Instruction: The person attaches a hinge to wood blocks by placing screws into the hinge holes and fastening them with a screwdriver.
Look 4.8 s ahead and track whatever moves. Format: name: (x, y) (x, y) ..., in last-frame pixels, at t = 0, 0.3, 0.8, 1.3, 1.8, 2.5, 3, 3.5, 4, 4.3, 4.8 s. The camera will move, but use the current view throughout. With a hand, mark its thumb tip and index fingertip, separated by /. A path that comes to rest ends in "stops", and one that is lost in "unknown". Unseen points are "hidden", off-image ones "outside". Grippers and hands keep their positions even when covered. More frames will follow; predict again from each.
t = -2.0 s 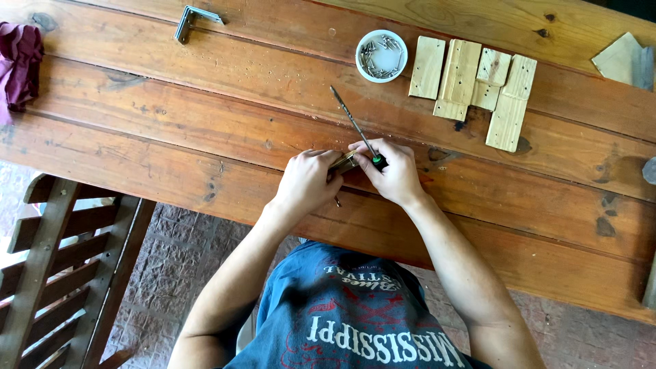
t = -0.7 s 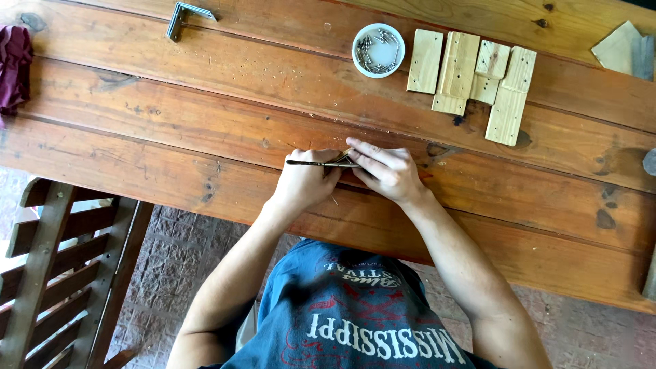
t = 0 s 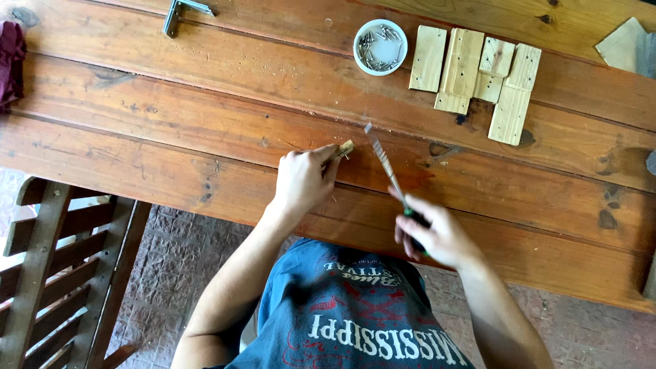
screwdriver with black and green handle: (398, 191) (392, 214) (392, 217) (390, 213) (390, 209) (395, 203) (400, 195) (395, 198) stops
right hand: (400, 219)/(392, 191) (402, 236)/(396, 215) (408, 226)/(384, 218) (395, 242)/(400, 217) (406, 223)/(399, 222) (406, 225)/(413, 214) (413, 217)/(415, 204) (408, 222)/(413, 213) (411, 212)/(414, 212) (406, 226)/(423, 208) (409, 215)/(417, 210)

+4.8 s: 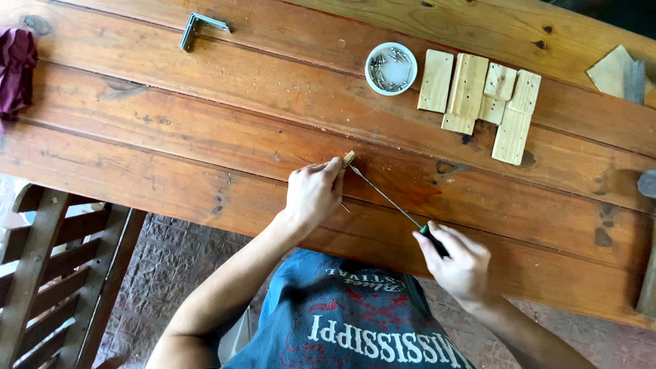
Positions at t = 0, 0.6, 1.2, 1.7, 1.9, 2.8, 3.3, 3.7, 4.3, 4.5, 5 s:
screwdriver with black and green handle: (404, 212) (406, 222) (391, 208) (401, 129) (399, 111) (476, 60) (442, 6) (426, 74) (392, 69) (383, 78) (383, 78)
wood block with metal L-bracket: (344, 162) (342, 159) (338, 157) (357, 188) (360, 186) (383, 154) (366, 142) (348, 117) (345, 113) stops
left hand: (342, 171)/(339, 169) (338, 170)/(336, 164) (337, 165)/(333, 163) (361, 179)/(363, 182) (362, 179)/(365, 181) (378, 157)/(372, 129) (360, 139)/(360, 125) (337, 113)/(334, 102) (335, 110)/(331, 99) (338, 112)/(334, 99) (333, 108)/(330, 99)
right hand: (418, 233)/(427, 228) (421, 223)/(429, 214) (416, 222)/(418, 221) (385, 183)/(394, 176) (379, 171)/(385, 165) (404, 143)/(406, 139) (396, 143)/(398, 138) (410, 171)/(416, 160) (392, 158)/(402, 148) (387, 108)/(390, 102) (355, 171)/(374, 159)

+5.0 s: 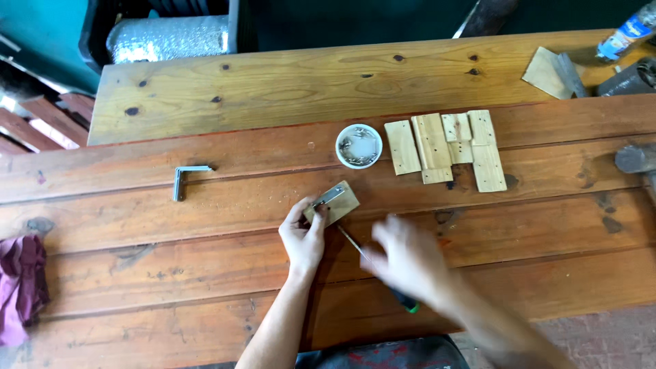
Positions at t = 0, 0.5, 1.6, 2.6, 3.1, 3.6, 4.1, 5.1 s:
screwdriver with black and green handle: (364, 254) (590, 235) (582, 225) stops
wood block with metal L-bracket: (333, 204) (417, 211) (361, 221) (350, 224) (368, 228) (367, 231) (368, 231) (382, 231)
small metal screw: hidden hidden hidden hidden (381, 232) (366, 234) (364, 237) (374, 237)
left hand: (323, 206)/(317, 198) (404, 211)/(397, 201) (350, 222)/(343, 213) (341, 224)/(335, 212) (361, 229)/(355, 219) (361, 234)/(355, 223) (362, 235)/(358, 223) (373, 238)/(372, 234)
right hand: (363, 254)/(375, 235) (509, 257)/(512, 246) (435, 204)/(435, 198) (371, 157)/(370, 155) (386, 237)/(382, 241) (371, 235)/(369, 238) (371, 235)/(366, 235) (381, 239)/(377, 235)

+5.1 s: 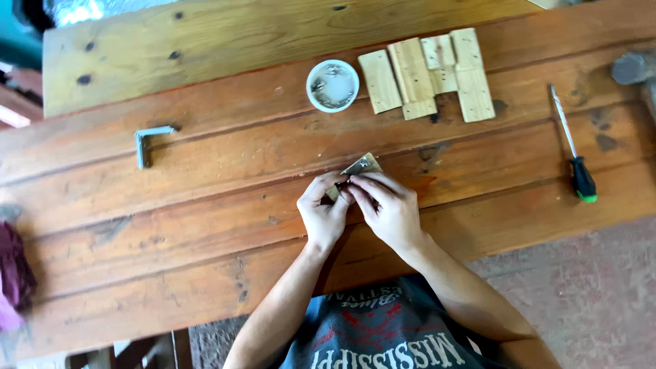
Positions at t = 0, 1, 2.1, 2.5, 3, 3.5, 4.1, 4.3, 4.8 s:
screwdriver with black and green handle: (571, 145) (579, 143) (448, 199) (452, 198) (454, 198) (453, 200) (445, 215) (449, 215) (451, 219)
wood block with metal L-bracket: (356, 174) (467, 156) (364, 179) (367, 184) stops
small metal screw: (346, 181) hidden (365, 178) (369, 181) (372, 187) stops
left hand: (349, 184)/(347, 179) (463, 155)/(458, 153) (357, 187)/(356, 180) (359, 193)/(360, 181) (367, 191)/(366, 185) (368, 193)/(367, 184) (366, 193)/(363, 185) stops
right hand: (353, 182)/(349, 178) (589, 161)/(614, 146) (471, 213)/(469, 198) (471, 205)/(471, 202) (495, 202)/(487, 205) (493, 208)/(477, 205) (486, 225)/(468, 214) (503, 224)/(478, 223) (471, 234)/(479, 222)

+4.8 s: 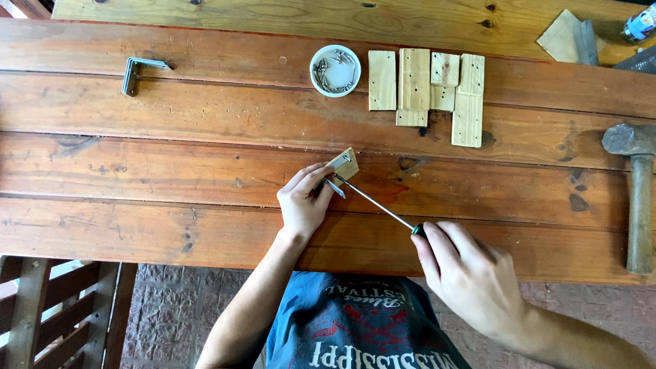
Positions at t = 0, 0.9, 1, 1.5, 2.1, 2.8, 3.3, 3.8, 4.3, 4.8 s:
screwdriver with black and green handle: (402, 221) (403, 230) (402, 228) (405, 229) (407, 228) (406, 225) (401, 228) (421, 221) (507, 192) (520, 188)
wood block with metal L-bracket: (337, 171) (337, 174) (337, 174) (338, 174) (339, 174) (337, 172) (337, 172) (342, 177) (394, 179) (407, 190)
left hand: (329, 177)/(332, 169) (332, 180)/(327, 170) (332, 180)/(327, 170) (332, 181)/(329, 171) (331, 182)/(331, 173) (330, 181)/(330, 171) (326, 182)/(331, 174) (337, 182)/(330, 170) (387, 173)/(381, 162) (399, 185)/(391, 173)
right hand: (414, 240)/(425, 229) (417, 253)/(428, 244) (418, 250)/(428, 241) (421, 250)/(429, 243) (423, 248)/(434, 236) (421, 244)/(436, 239) (418, 251)/(432, 245) (434, 245)/(444, 238) (507, 215)/(520, 219) (514, 213)/(544, 209)

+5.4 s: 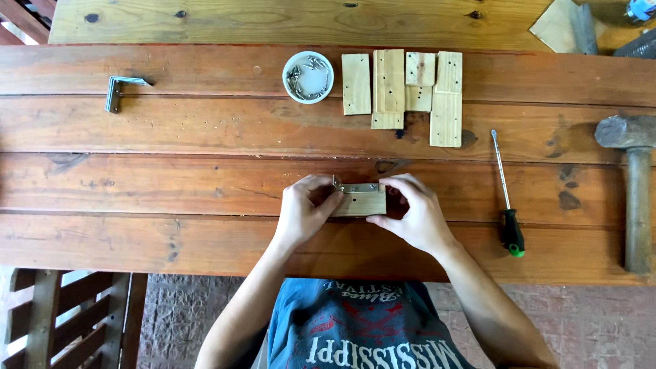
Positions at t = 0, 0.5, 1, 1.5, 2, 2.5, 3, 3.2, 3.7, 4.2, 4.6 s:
wood block with metal L-bracket: (358, 200) (350, 197) (343, 183) (351, 188) (350, 195) stops
pale drilled wood block: (356, 84) (356, 84) (356, 84) (356, 84) (356, 84) (356, 84) (356, 84) (356, 84) (357, 75) (352, 103) (397, 179)
left hand: (340, 195)/(340, 184) (330, 198)/(324, 180) (324, 191)/(316, 174) (342, 211)/(340, 175) (337, 216)/(346, 177) (342, 216)/(348, 180) (335, 150)/(337, 137) (335, 143)/(335, 135) (334, 144)/(335, 136) (329, 144)/(330, 139) (341, 204)/(337, 176)
right hand: (369, 218)/(380, 181) (361, 222)/(374, 185) (358, 228)/(367, 205) (377, 205)/(379, 186) (369, 213)/(373, 174) (375, 211)/(374, 174) (383, 178)/(381, 164) (369, 143)/(371, 125) (336, 102)/(360, 87) (343, 122)/(365, 106) (383, 203)/(400, 166)

